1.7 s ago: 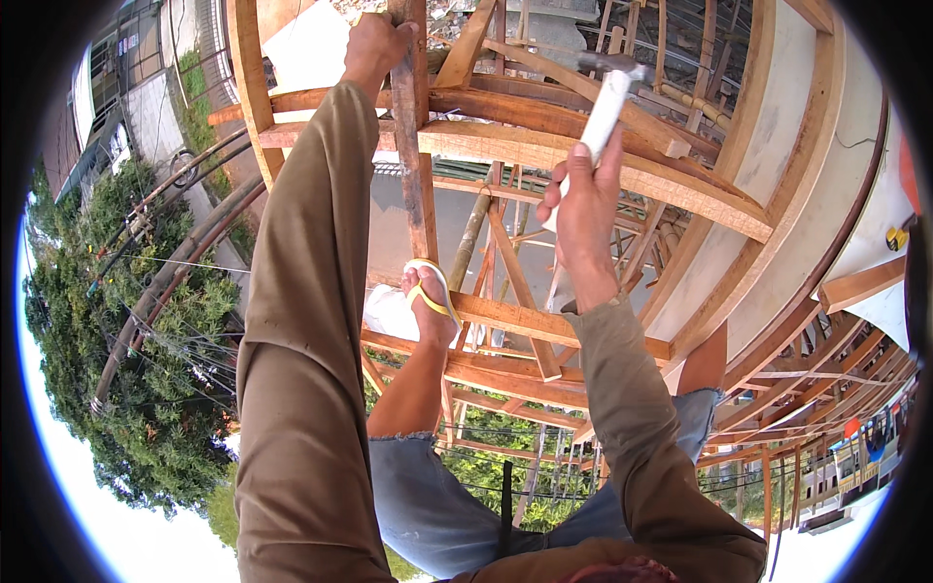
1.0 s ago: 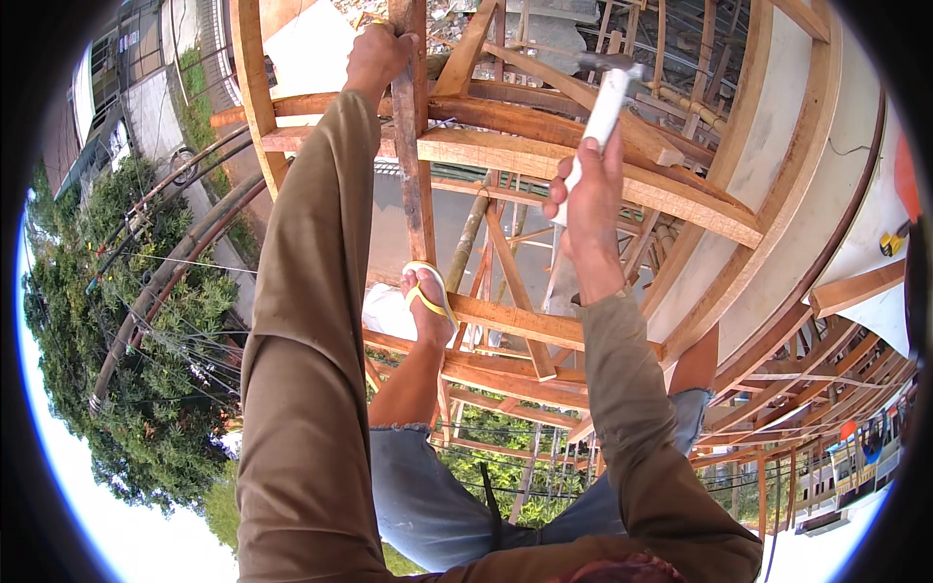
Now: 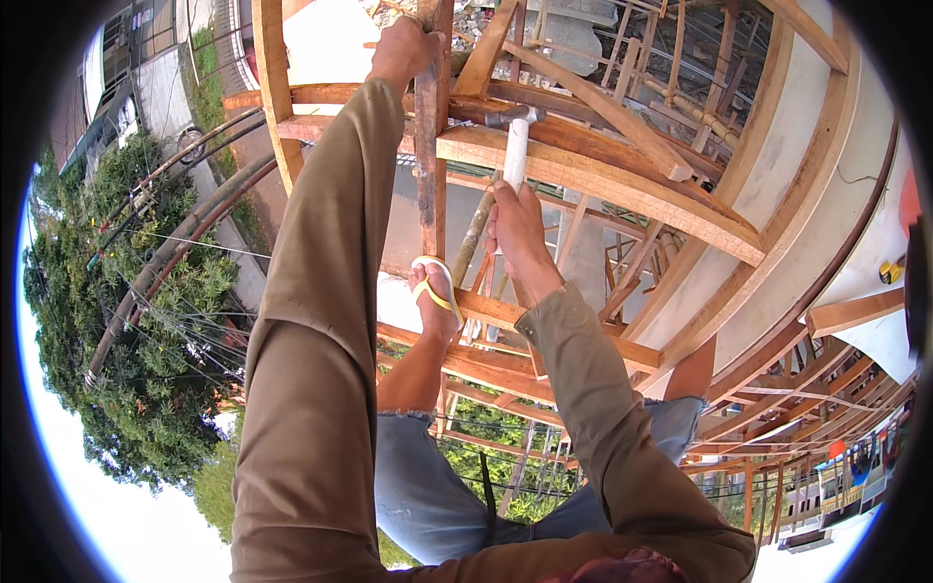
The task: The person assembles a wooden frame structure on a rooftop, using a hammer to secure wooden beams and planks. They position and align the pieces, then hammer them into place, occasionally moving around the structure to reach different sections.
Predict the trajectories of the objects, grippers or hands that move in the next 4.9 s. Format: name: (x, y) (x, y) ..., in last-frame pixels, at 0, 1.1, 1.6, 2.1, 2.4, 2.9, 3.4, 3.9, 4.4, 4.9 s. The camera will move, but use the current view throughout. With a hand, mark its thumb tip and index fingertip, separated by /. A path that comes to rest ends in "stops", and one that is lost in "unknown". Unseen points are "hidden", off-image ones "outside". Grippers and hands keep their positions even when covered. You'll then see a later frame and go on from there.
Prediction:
hammer with white pipe handle: (515, 163) (732, 199) (598, 138) (495, 165) (705, 190) (637, 147) (495, 164) (528, 165) (480, 145) (579, 138)
right hand: (503, 180)/(504, 188) (663, 163)/(647, 164) (583, 159)/(579, 162) (481, 184)/(483, 196) (617, 162)/(601, 164) (581, 159)/(566, 166) (507, 175)/(500, 187) (489, 183)/(484, 195) (501, 158)/(492, 174) (558, 161)/(549, 171)

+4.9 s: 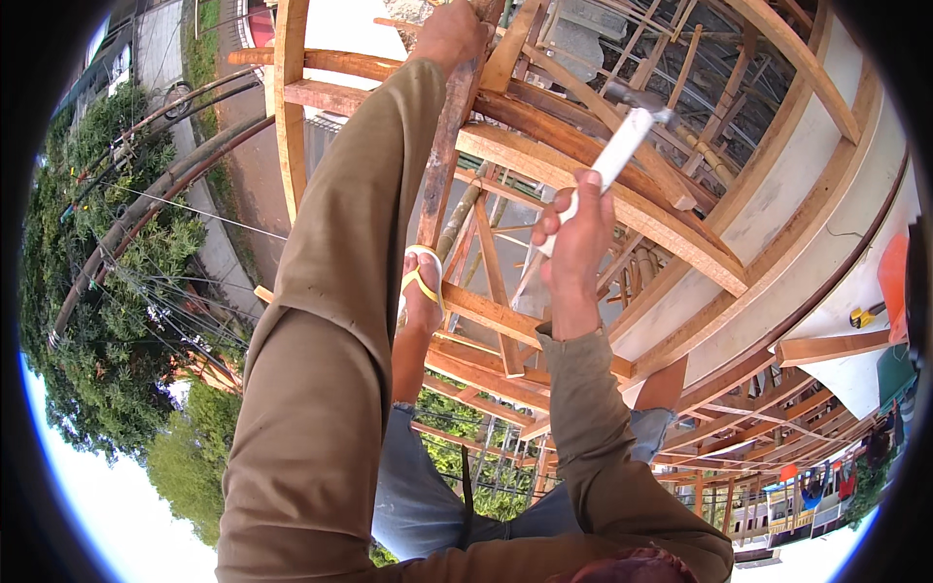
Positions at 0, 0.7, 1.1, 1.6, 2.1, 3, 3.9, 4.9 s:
hammer with white pipe handle: (612, 160) (519, 160) (549, 156) (601, 189) (528, 182) (595, 201) (489, 144) (579, 392)
left hand: (484, 25)/(462, 24) (477, 22)/(464, 24) (479, 22)/(467, 24) (478, 26)/(471, 26) (488, 23)/(472, 22) (613, 451)/(609, 429) (566, 410)/(562, 400) (570, 396)/(577, 370)
right hand: (589, 178)/(576, 185) (547, 167)/(537, 182) (561, 169)/(546, 180) (560, 174)/(543, 183) (513, 201)/(505, 215) (597, 231)/(620, 232) (500, 175)/(522, 164) (587, 398)/(564, 378)

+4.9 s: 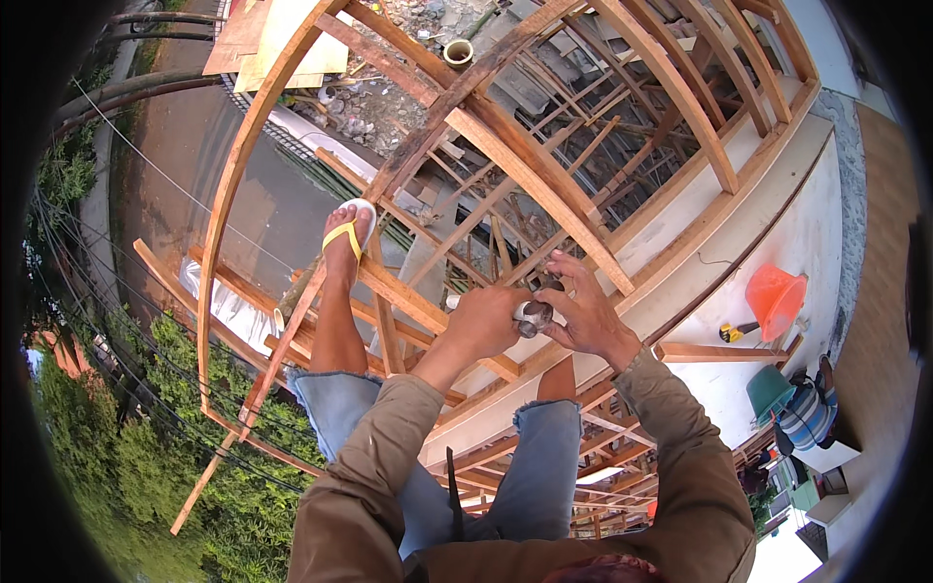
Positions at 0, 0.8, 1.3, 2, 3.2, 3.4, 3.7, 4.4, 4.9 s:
hammer with white pipe handle: (532, 316) (456, 79) (476, 29) (476, 64) (518, 186) (595, 297) (630, 352) (683, 449) (743, 537)
left hand: (519, 327)/(525, 303) (505, 284)/(487, 258) (508, 283)/(492, 266) (512, 293)/(499, 266) (498, 275)/(485, 259) (498, 294)/(485, 279) (461, 355)/(450, 344) (740, 378)/(732, 368) (731, 532)/(753, 518)
right hand: (539, 323)/(534, 287) (491, 93)/(512, 54) (497, 51)/(519, 30) (480, 78)/(494, 61) (511, 225)/(528, 202) (586, 325)/(601, 308) (626, 423)/(631, 417) (677, 461)/(681, 445) (746, 538)/(751, 523)

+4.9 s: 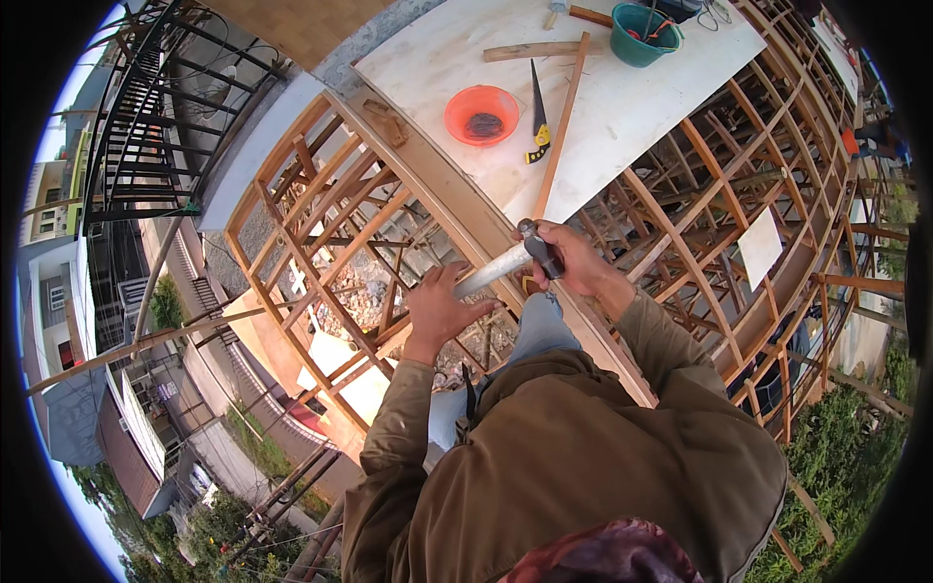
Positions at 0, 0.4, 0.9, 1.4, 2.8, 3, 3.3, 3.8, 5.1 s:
hammer with white pipe handle: (503, 265) (499, 253) (595, 210) (610, 230) (627, 279) (630, 273) (600, 191) (552, 125) (502, 187)
left hand: (486, 291)/(462, 275) (493, 258)/(481, 247) (435, 301)/(424, 302) (465, 322)/(455, 324) (439, 279)/(442, 293) (431, 254)/(434, 269) (409, 204)/(412, 218) (436, 145)/(436, 154) (515, 187)/(503, 196)
right hand: (542, 233)/(515, 238) (517, 265)/(491, 228) (619, 192)/(611, 198) (621, 203)/(614, 211) (633, 265)/(644, 265) (637, 256)/(647, 261) (610, 186)/(624, 192) (568, 118)/(578, 123) (652, 11)/(665, 5)

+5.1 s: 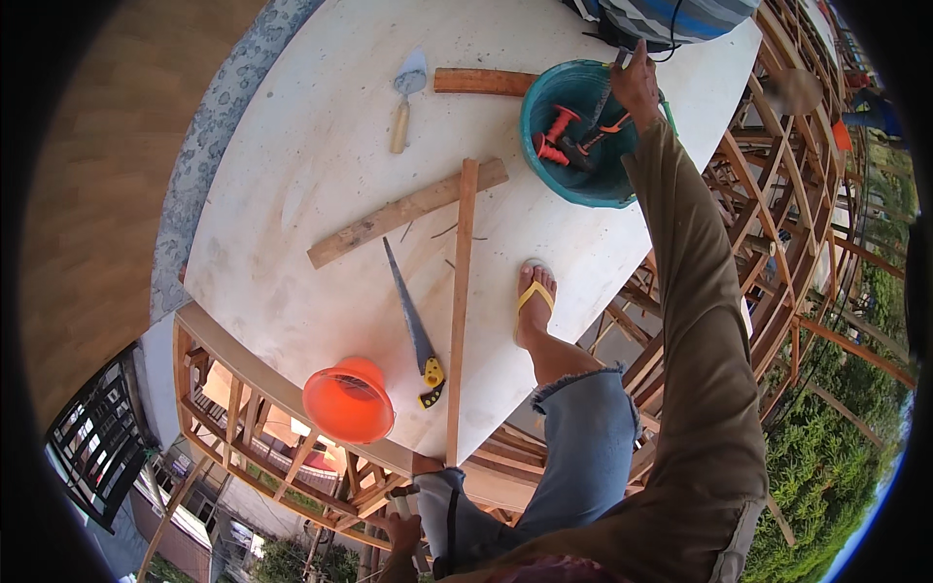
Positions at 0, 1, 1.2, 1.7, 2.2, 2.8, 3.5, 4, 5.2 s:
hammer with white pipe handle: (405, 513) (349, 525) (312, 516) (297, 520) (297, 537) (275, 551) outside outside (289, 507)
steel rebar chisel: (602, 99) outside outside outside outside outside (316, 573) outside (313, 478)
left hand: (416, 516)/(409, 517) (331, 512)/(334, 517) (294, 509)/(300, 512) (280, 518)/(285, 516) (275, 533)/(281, 531) (256, 544)/(262, 550) outside outside (304, 487)/(301, 484)
right hand: (613, 66)/(643, 46) outside unknown

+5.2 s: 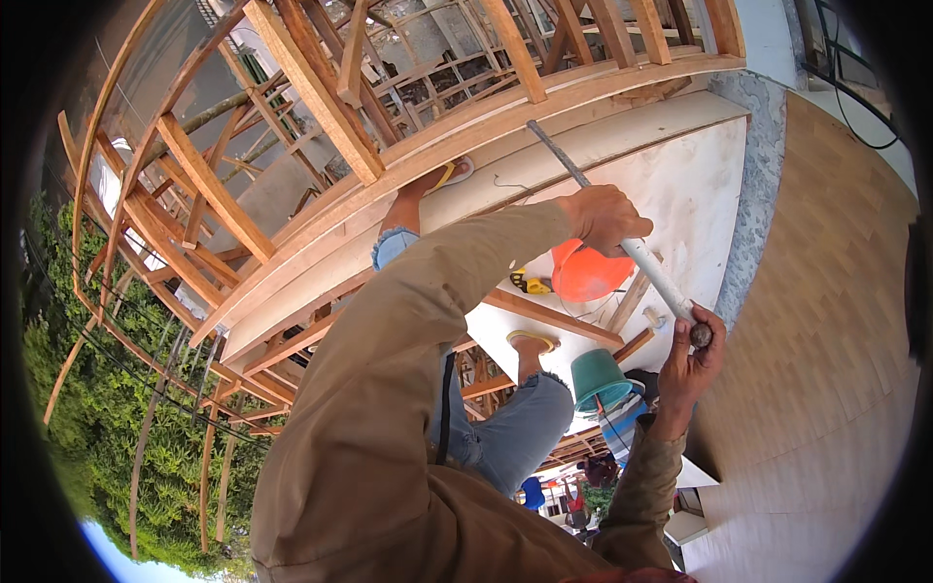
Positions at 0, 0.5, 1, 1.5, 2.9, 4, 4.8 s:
hammer with white pipe handle: (659, 280) (675, 224) (674, 214) (666, 210) (709, 480) (676, 499) (762, 510)
steel rebar chisel: (566, 160) (579, 137) (580, 131) (581, 135) (675, 328) (766, 454) (854, 406)
left hand: (623, 251)/(625, 236) (644, 206)/(638, 191) (645, 208)/(641, 168) (609, 150)/(597, 146) (683, 321)/(685, 309) (726, 467)/(738, 460) (826, 417)/(832, 414)
right hand: (683, 319)/(693, 310) (704, 251)/(717, 240) (709, 244)/(726, 235) (699, 243)/(730, 229) (712, 501)/(723, 494) (658, 515)/(662, 510) (736, 525)/(733, 522)

